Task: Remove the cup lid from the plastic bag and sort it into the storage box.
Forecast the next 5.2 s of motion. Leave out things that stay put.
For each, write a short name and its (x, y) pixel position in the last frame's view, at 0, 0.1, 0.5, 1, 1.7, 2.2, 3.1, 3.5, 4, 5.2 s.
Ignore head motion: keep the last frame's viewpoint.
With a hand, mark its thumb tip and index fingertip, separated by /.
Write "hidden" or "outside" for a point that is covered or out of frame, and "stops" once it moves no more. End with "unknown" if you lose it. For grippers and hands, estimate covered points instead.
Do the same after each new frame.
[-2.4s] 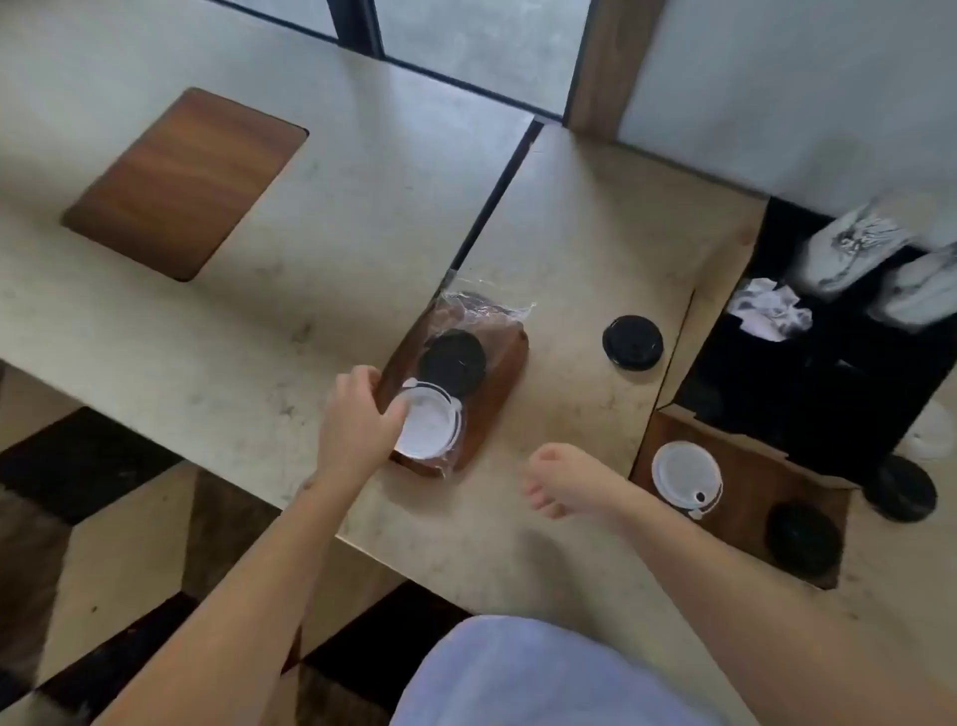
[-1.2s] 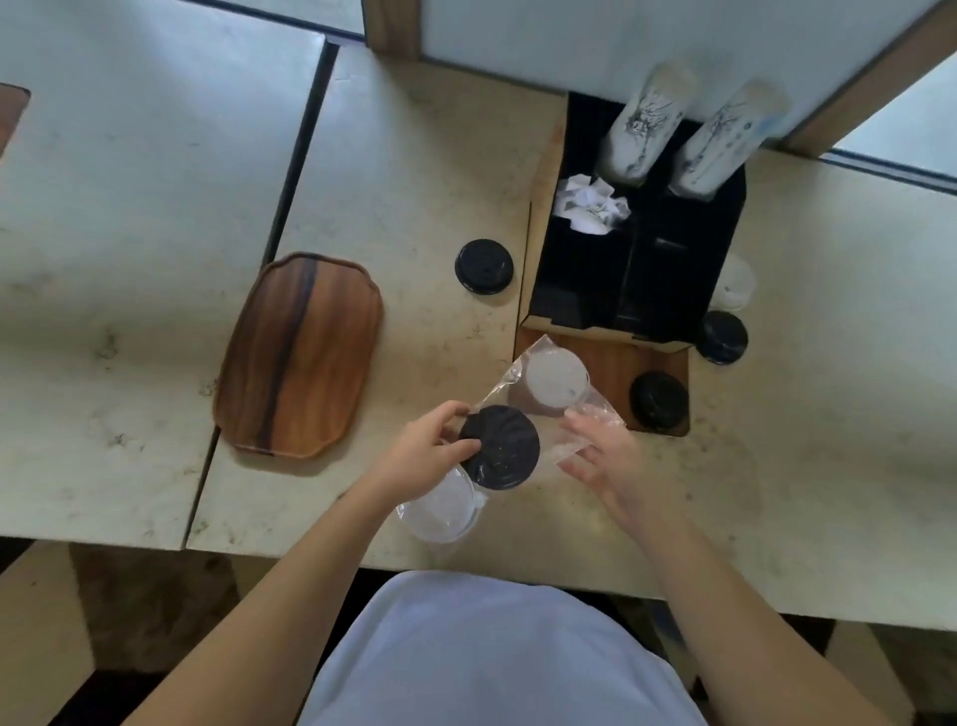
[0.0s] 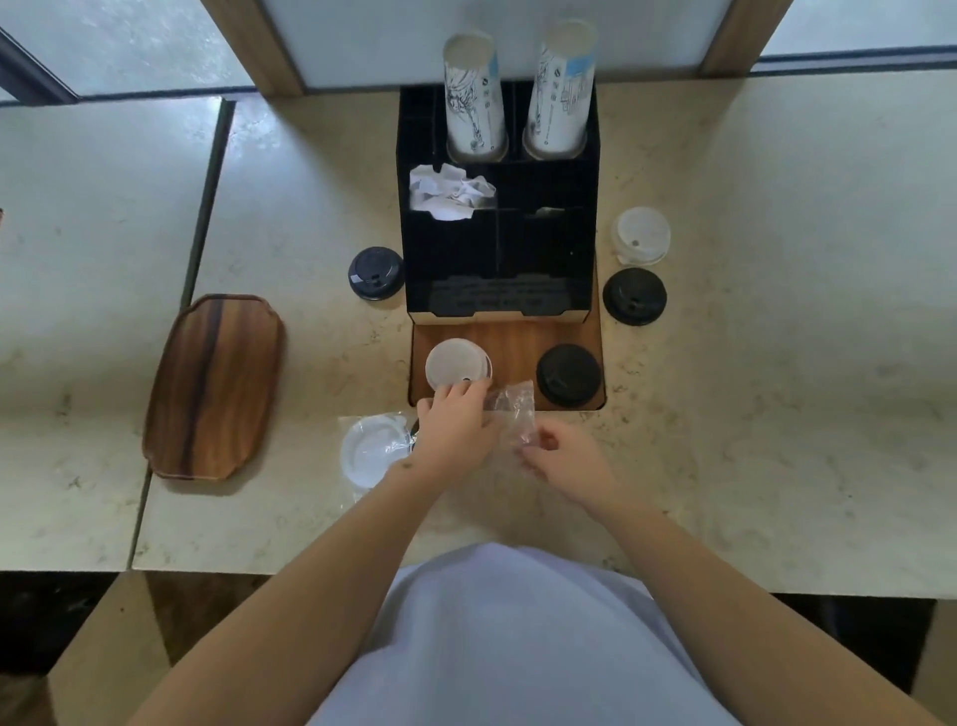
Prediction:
clear plastic bag: (486, 437) (489, 439) (500, 460) (499, 456) (471, 475) (472, 478) (482, 480) (485, 461) (485, 463) (480, 471)
stack of black cup lids: (442, 454) (448, 455) (472, 483) (465, 485) (467, 490) (470, 493) (464, 498) (457, 481) (467, 473) (489, 469)
stack of white cup lids: (375, 452) (377, 452) (382, 488) (379, 487) (391, 496) (393, 498) (388, 501) (402, 516) hidden (447, 483)
white cup lid: (458, 365) (458, 366) (435, 394) (429, 382) stops
left hand: (495, 411)/(488, 379) (492, 411)/(490, 376) (492, 451)/(490, 424) (497, 441)/(492, 415) (507, 413)/(510, 419) (517, 416)/(512, 420) (499, 431)/(502, 412) (486, 410)/(488, 398) (478, 502)/(454, 435) (474, 493)/(464, 433)
right hand: (518, 447)/(518, 444) (524, 456)/(524, 457) (550, 455)/(550, 457) (544, 455)/(535, 455) (509, 424)/(526, 417) (518, 423)/(517, 430) (548, 442)/(564, 443) (573, 442)/(565, 455) (587, 431)/(585, 410) (536, 461)/(530, 462)

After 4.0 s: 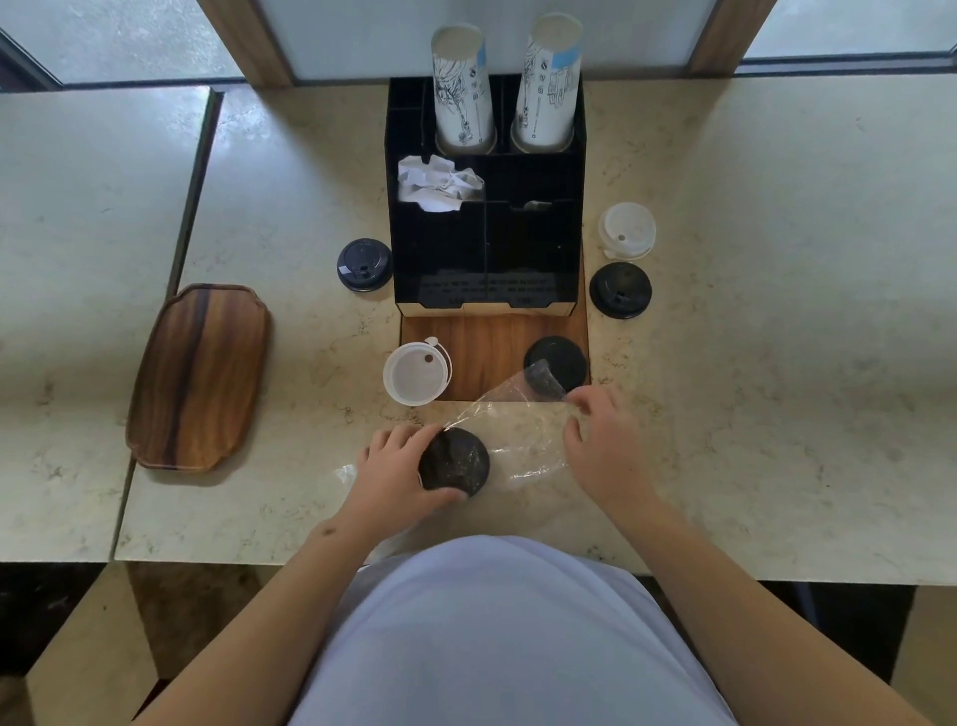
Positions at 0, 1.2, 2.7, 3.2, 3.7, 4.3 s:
clear plastic bag: (471, 452) (466, 460) (464, 456) (458, 456) (479, 443) (510, 438)
stack of black cup lids: (453, 463) (474, 458) (484, 448) (481, 454) (538, 429) (555, 321)
stack of white cup lids: hidden (433, 472) (417, 466) (406, 462) (408, 455) (426, 449)
left hand: (463, 490)/(440, 425) (460, 483)/(451, 423) (443, 494)/(408, 420) (429, 493)/(395, 424) (420, 490)/(393, 416) (436, 486)/(417, 407)
right hand: (572, 421)/(570, 400) (521, 450)/(515, 452) (506, 442)/(507, 450) (503, 447)/(509, 445) (557, 419)/(557, 418) (549, 337)/(569, 310)

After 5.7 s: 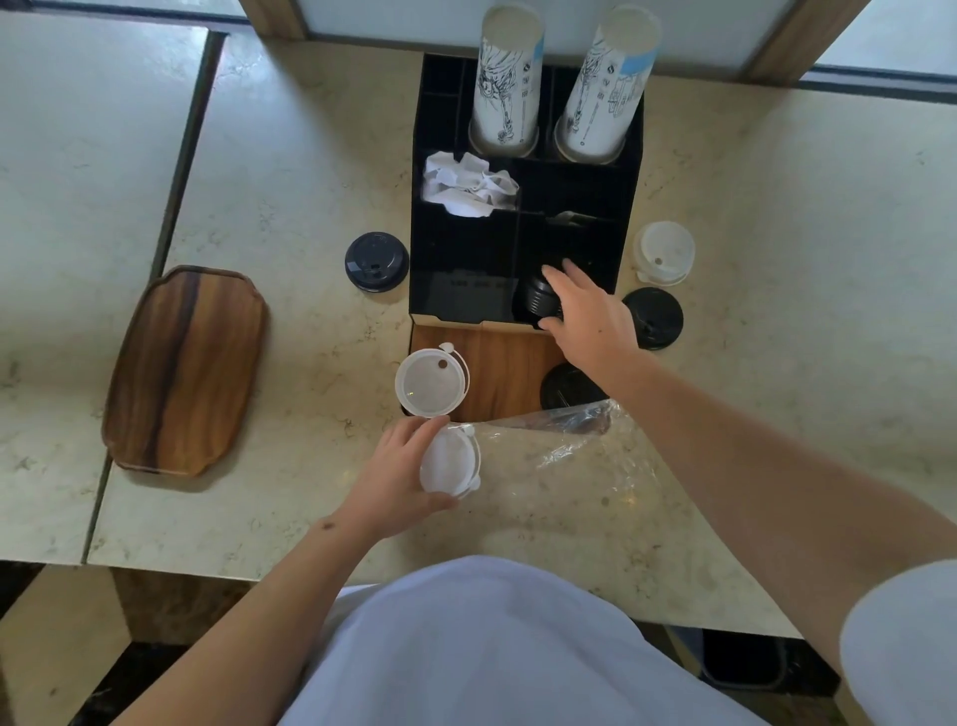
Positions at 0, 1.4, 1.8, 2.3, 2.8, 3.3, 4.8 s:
clear plastic bag: (526, 457) (521, 480) (509, 491) (533, 502) (541, 504) stops
stack of white cup lids: (447, 460) (453, 478) (435, 478) (480, 490) (487, 490) (489, 495) (492, 499)
left hand: (462, 496)/(444, 412) (462, 519)/(447, 426) (416, 473)/(406, 477) (447, 485)/(440, 481) (449, 484)/(444, 480) (464, 478)/(459, 477) (435, 463)/(431, 467)
right hand: (543, 321)/(551, 267) (627, 489)/(605, 465) (572, 490)/(548, 485) (519, 512)/(512, 499) (517, 497)/(508, 484) (514, 505)/(506, 487) (513, 511)/(507, 500)

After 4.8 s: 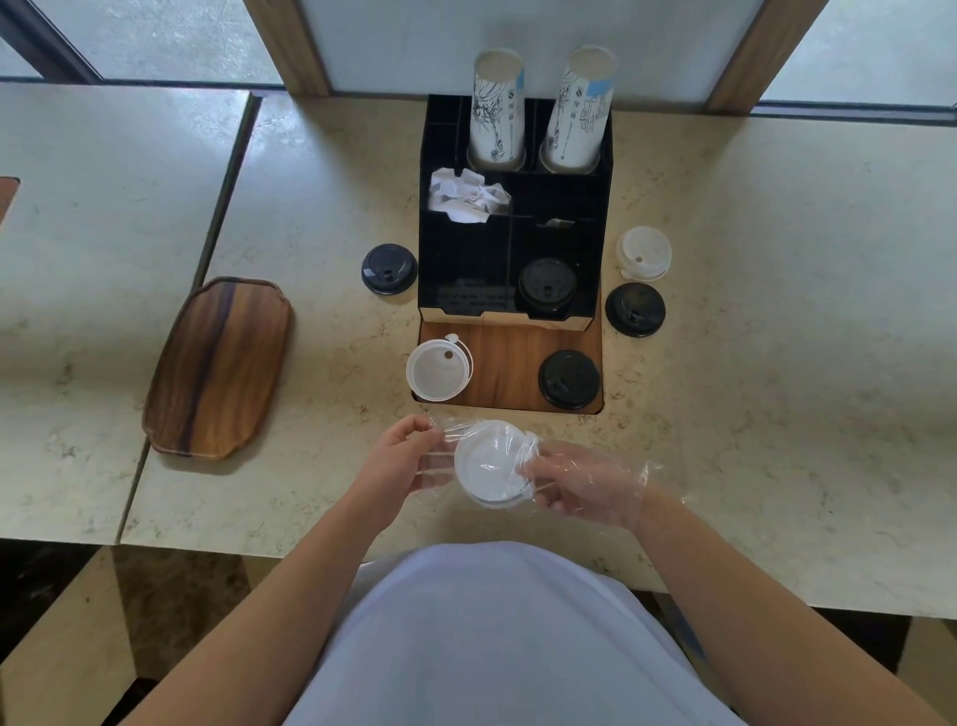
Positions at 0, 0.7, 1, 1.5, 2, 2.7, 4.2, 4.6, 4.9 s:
clear plastic bag: (541, 470) (521, 468) (519, 465) (511, 459) (493, 463) (468, 460) (469, 419) (471, 426) (473, 428)
stack of white cup lids: (495, 463) (499, 465) (504, 462) (503, 457) (510, 465) (525, 458) (500, 283) (457, 272) (457, 270)
left hand: (442, 433)/(439, 436) (410, 443)/(407, 449) (411, 437)/(407, 443) (393, 438)/(393, 447) (383, 431)/(386, 438) (361, 442)/(365, 448) (371, 425)/(370, 428) (380, 430)/(379, 432) (381, 434)/(381, 437)
right hand: (515, 470)/(509, 466) (528, 477)/(512, 459) (535, 477)/(522, 466) (538, 471)/(535, 470) (540, 478)/(537, 471) (551, 462)/(545, 464) (490, 291)/(510, 274) (460, 294)/(473, 260) (460, 295)/(470, 247)

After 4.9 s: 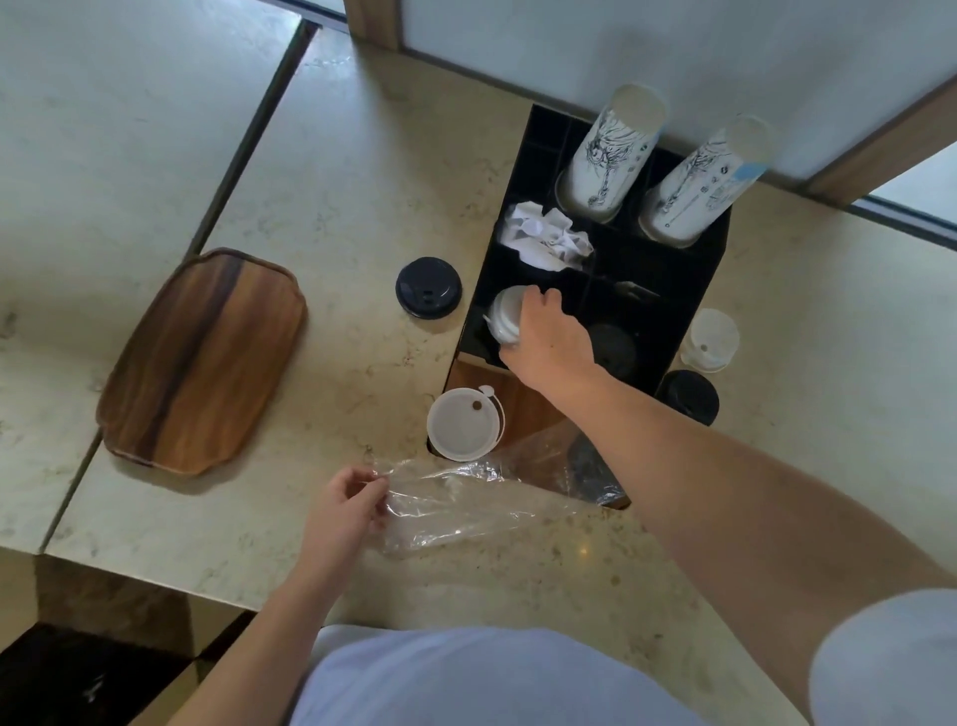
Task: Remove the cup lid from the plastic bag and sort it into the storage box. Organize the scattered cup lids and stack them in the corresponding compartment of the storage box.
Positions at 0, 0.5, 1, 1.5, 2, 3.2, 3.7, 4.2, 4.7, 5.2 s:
clear plastic bag: (486, 494) (483, 491) (470, 484) (420, 428) (302, 400) (313, 417) stops
white cup lid: (464, 424) (464, 424) (464, 424) (464, 424) (464, 424) (444, 399) (466, 404) (520, 422) (527, 423) (505, 451)
white cup lid: (709, 338) (709, 338) (709, 338) (709, 338) (709, 338) (709, 338) (710, 338) (703, 335) (740, 325) (624, 442)
left hand: (383, 483)/(383, 487) (380, 482)/(382, 484) (370, 482)/(369, 484) (286, 484)/(279, 487) (269, 490)/(257, 489) (435, 404)/(419, 433) (438, 414)/(427, 424) (488, 429)/(480, 437) (493, 429)/(485, 437) (496, 453)/(515, 417)
right hand: (508, 347)/(532, 294) (492, 350)/(523, 291) (563, 433)/(564, 419) (525, 533)/(516, 539) (532, 541)/(524, 551) (586, 487)/(591, 497) (724, 361)/(735, 354) (697, 344)/(706, 342) (731, 328)/(735, 334) (641, 447)/(633, 452)

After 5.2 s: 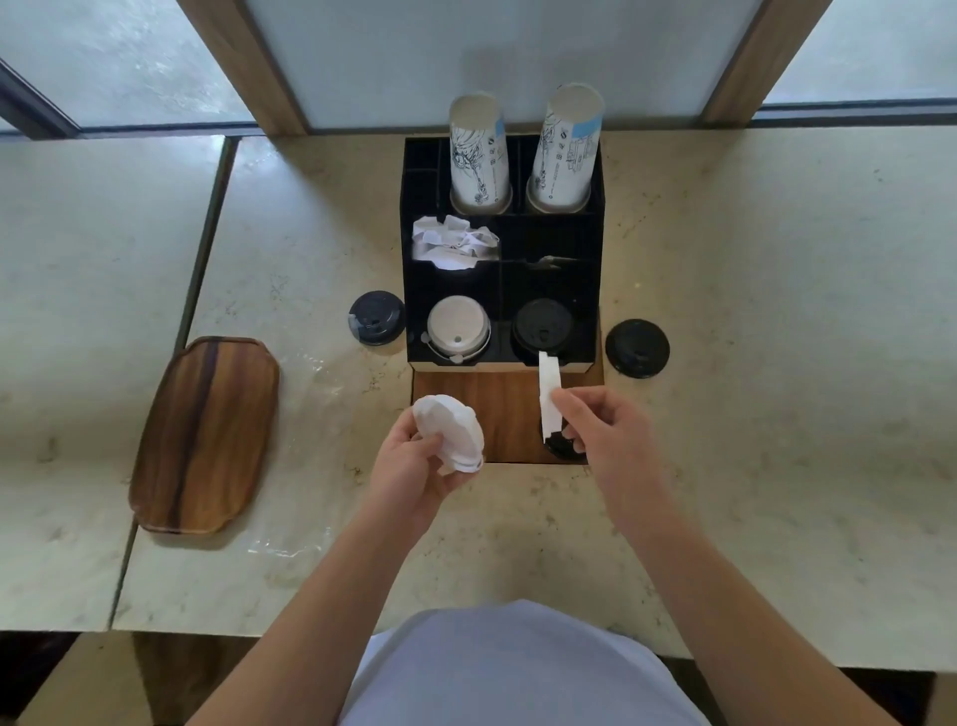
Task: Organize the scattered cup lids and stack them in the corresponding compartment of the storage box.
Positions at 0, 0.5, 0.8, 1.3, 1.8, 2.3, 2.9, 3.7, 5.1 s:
white cup lid: (449, 433) (429, 478) (441, 482) (435, 477) (433, 502) (418, 486) (462, 392) (450, 320) (449, 325)
white cup lid: (549, 394) (490, 480) (475, 481) (445, 483) (448, 496) (427, 476) (465, 386) (449, 314) (448, 320)
left hand: (449, 439)/(449, 401) (421, 431)/(462, 435) (429, 427)/(472, 452) (422, 420)/(465, 433) (443, 436)/(484, 454) (411, 426)/(454, 446) (443, 367)/(455, 349) (402, 280)/(429, 315) (418, 279)/(430, 318)
right hand: (557, 391)/(557, 399) (501, 455)/(498, 467) (478, 453)/(481, 469) (450, 465)/(457, 480) (443, 485)/(458, 495) (469, 453)/(484, 472) (493, 395)/(492, 399) (478, 311)/(471, 314) (462, 288)/(478, 308)

